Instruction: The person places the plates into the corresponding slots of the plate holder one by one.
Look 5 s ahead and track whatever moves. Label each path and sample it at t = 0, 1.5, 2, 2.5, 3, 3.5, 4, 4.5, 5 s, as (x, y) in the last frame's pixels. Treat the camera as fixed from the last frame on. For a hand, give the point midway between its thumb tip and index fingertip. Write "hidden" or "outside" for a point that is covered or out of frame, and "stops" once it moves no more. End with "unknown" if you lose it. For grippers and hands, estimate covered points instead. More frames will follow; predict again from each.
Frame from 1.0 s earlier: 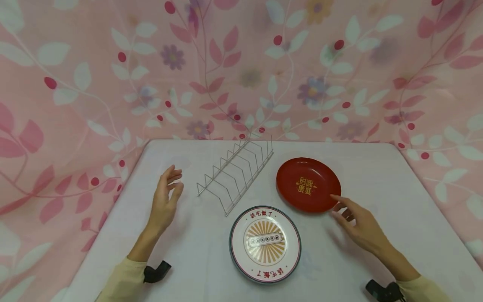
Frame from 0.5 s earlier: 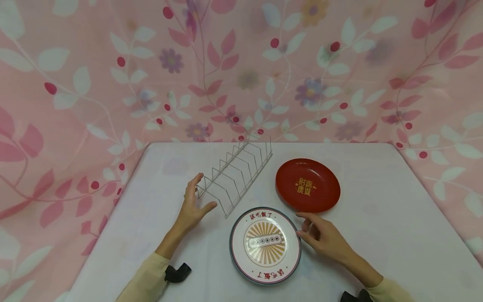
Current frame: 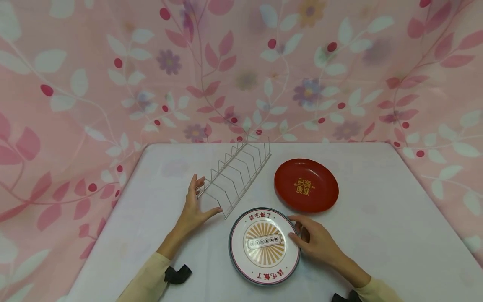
white plate with yellow sunburst: (264, 244) (280, 235) (280, 232) (275, 199) (255, 161) (241, 162) (226, 170) (219, 177) (219, 177)
right hand: (287, 230) (299, 212) (301, 211) (295, 182) (270, 144) (252, 142) (234, 153) (226, 166) (231, 164)

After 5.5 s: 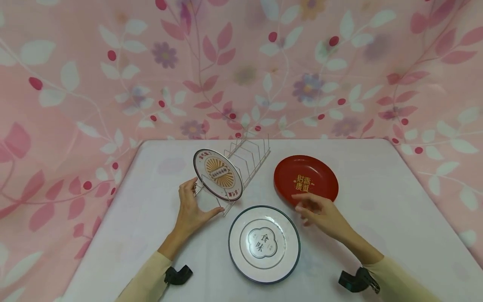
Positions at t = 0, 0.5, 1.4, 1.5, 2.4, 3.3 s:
white plate with black flower outline: (264, 244) (265, 242) (278, 236) (278, 236) (289, 189) (269, 144)
right hand: (293, 204) (289, 231) (298, 213) (299, 213) (314, 171) (292, 122)

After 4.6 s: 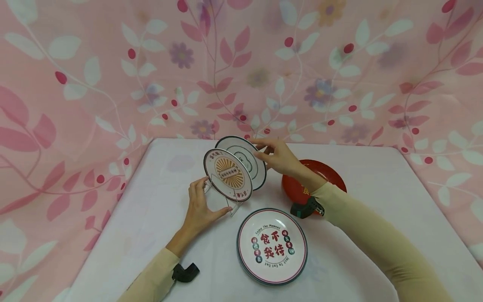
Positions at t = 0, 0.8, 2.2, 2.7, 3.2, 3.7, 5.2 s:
white plate with large red characters: (272, 246) (272, 246) (274, 245) (287, 237) (292, 234) (301, 220) (285, 142)
right hand: (249, 148) (255, 153) (296, 231) (307, 217) (313, 215) (325, 205) (304, 125)

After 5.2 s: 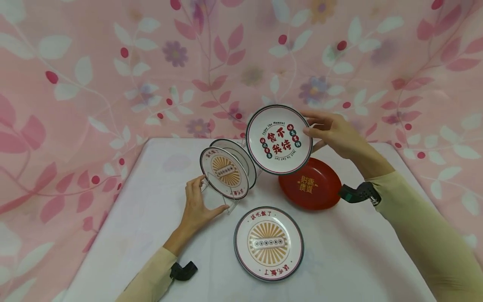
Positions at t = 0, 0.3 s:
white plate with large red characters: (279, 139) (264, 143)
right hand: (298, 122) (280, 125)

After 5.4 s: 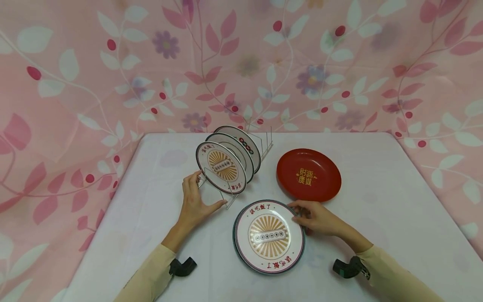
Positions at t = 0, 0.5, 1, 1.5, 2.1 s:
white plate with yellow sunburst: (270, 235) (281, 225) (292, 200) (298, 164) (286, 124)
right hand: (288, 217) (298, 203) (316, 182) (323, 145) (308, 104)

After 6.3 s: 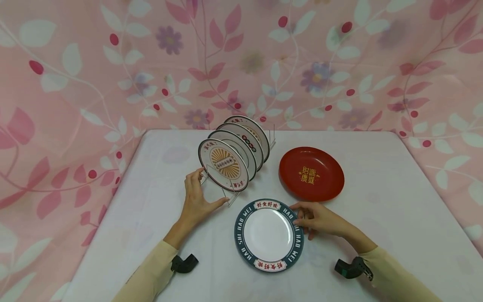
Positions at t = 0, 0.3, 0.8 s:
plate with wide teal lettered rim: (268, 235) (269, 235) (279, 222)
right hand: (290, 219) (289, 218) (299, 201)

